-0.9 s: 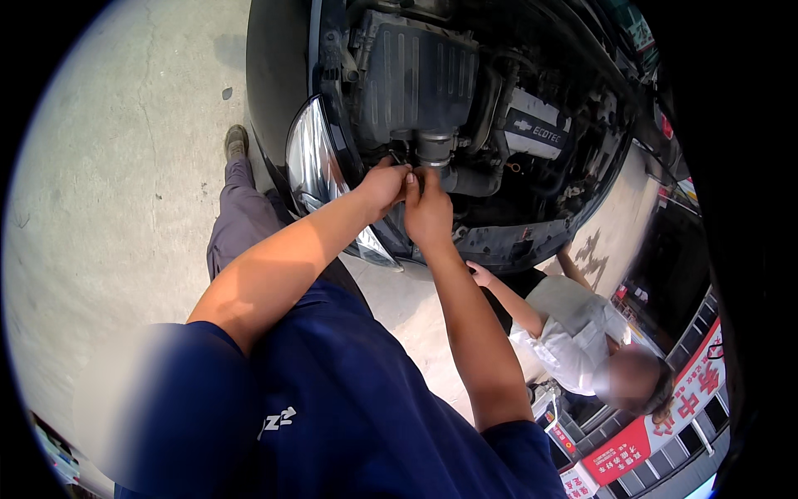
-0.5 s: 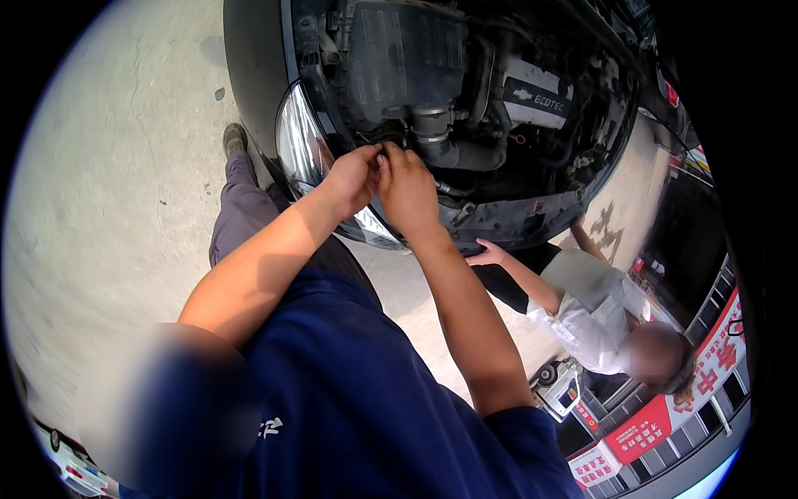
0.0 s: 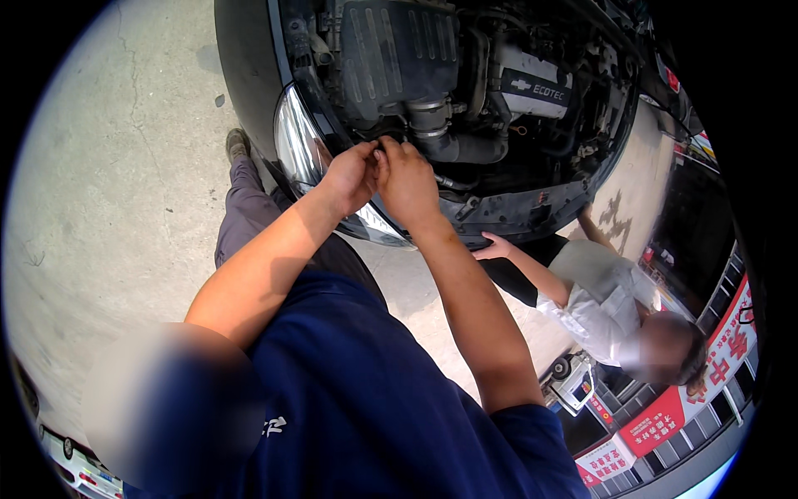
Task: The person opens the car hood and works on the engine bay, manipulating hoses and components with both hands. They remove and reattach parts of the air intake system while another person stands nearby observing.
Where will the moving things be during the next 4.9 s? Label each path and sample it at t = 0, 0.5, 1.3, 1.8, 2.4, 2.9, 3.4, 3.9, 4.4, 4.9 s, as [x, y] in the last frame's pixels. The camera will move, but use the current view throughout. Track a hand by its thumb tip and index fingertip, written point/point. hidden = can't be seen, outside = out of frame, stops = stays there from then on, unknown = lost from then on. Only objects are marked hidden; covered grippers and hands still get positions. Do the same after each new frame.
left hand: [375, 142]/[388, 146] [371, 140]/[389, 145] [354, 158]/[361, 144] [364, 154]/[362, 144] [356, 153]/[357, 139] [368, 151]/[363, 138] [352, 152]/[346, 135] [368, 152]/[360, 137] [364, 153]/[357, 137] [362, 154]/[354, 137]
right hand: [380, 152]/[384, 141] [378, 154]/[389, 135] [361, 162]/[382, 140] [364, 154]/[382, 156] [357, 160]/[375, 161] [375, 147]/[377, 163] [354, 154]/[370, 147] [368, 153]/[379, 144] [380, 145]/[372, 147] [365, 147]/[373, 145]

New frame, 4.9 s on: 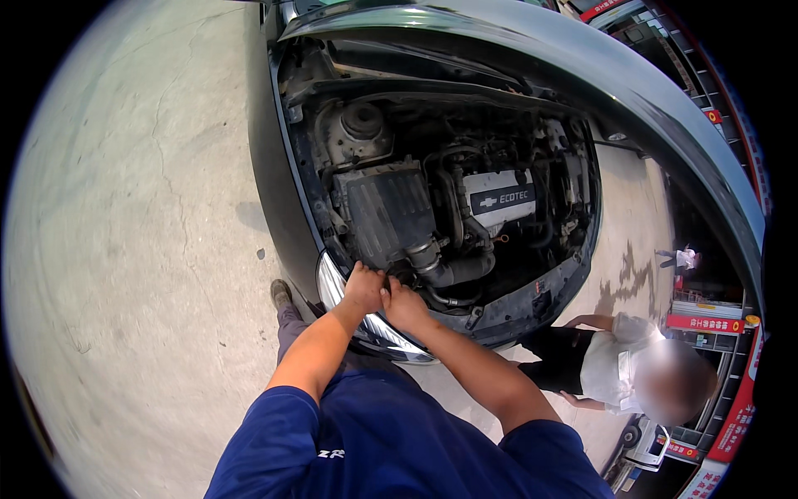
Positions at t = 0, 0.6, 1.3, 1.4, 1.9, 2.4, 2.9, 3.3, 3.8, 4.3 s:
black car key: hidden hidden hidden hidden [384, 368] [300, 358] [410, 422] [488, 453] [420, 441] [420, 447]
left hand: [384, 293]/[376, 281] [391, 288]/[383, 280] [378, 285]/[371, 278] [374, 291]/[372, 282] [374, 374]/[377, 362] [303, 365]/[292, 363] [432, 407]/[432, 396] [481, 459]/[486, 452] [581, 401]/[585, 394] [724, 417]/[735, 412]
right hand: [385, 288]/[391, 286] [394, 282]/[393, 285] [381, 280]/[383, 285] [374, 286]/[378, 287] [395, 368]/[389, 369] [383, 405]/[385, 403] [450, 429]/[441, 421] [495, 449]/[483, 439] [415, 448]/[411, 447] [412, 451]/[408, 454]

